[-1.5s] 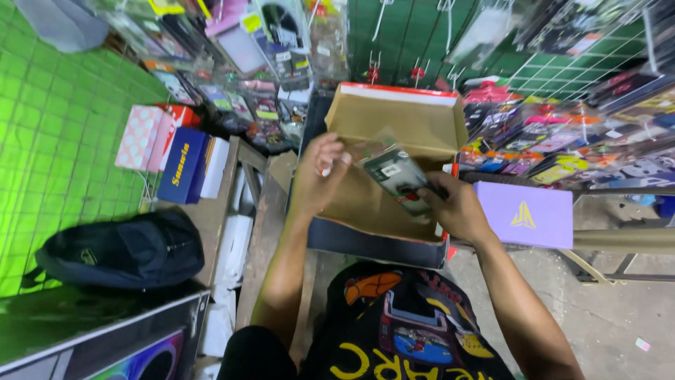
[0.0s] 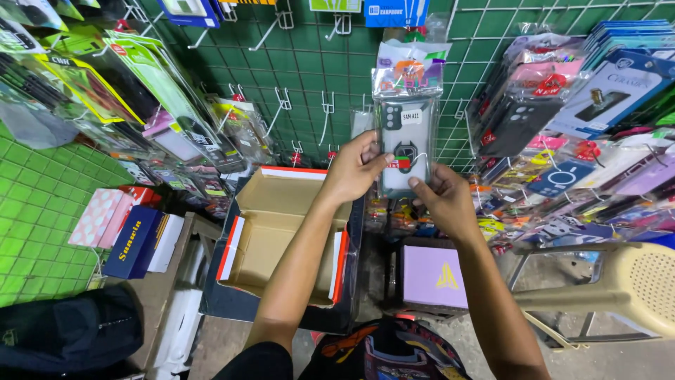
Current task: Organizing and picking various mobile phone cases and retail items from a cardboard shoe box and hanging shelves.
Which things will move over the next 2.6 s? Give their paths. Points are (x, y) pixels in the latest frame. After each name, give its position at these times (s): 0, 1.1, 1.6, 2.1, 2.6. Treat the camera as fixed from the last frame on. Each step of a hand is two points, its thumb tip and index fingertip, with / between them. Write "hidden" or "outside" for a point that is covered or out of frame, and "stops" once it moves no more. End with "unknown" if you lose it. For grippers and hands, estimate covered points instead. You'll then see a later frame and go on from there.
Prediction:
packaged clear phone case: (407, 142) (402, 124) stops
orange cardboard shoe box: (287, 232) (287, 232) (287, 232) (278, 237) (280, 246)
left hand: (392, 158)/(393, 142) (364, 165)/(354, 150) (290, 236)/(287, 226) (225, 217)/(223, 214) (224, 214)/(238, 222)
right hand: (412, 180)/(413, 167) (410, 159)/(411, 148) (381, 220)/(377, 215) (340, 210)/(337, 213) (337, 241)/(341, 224)

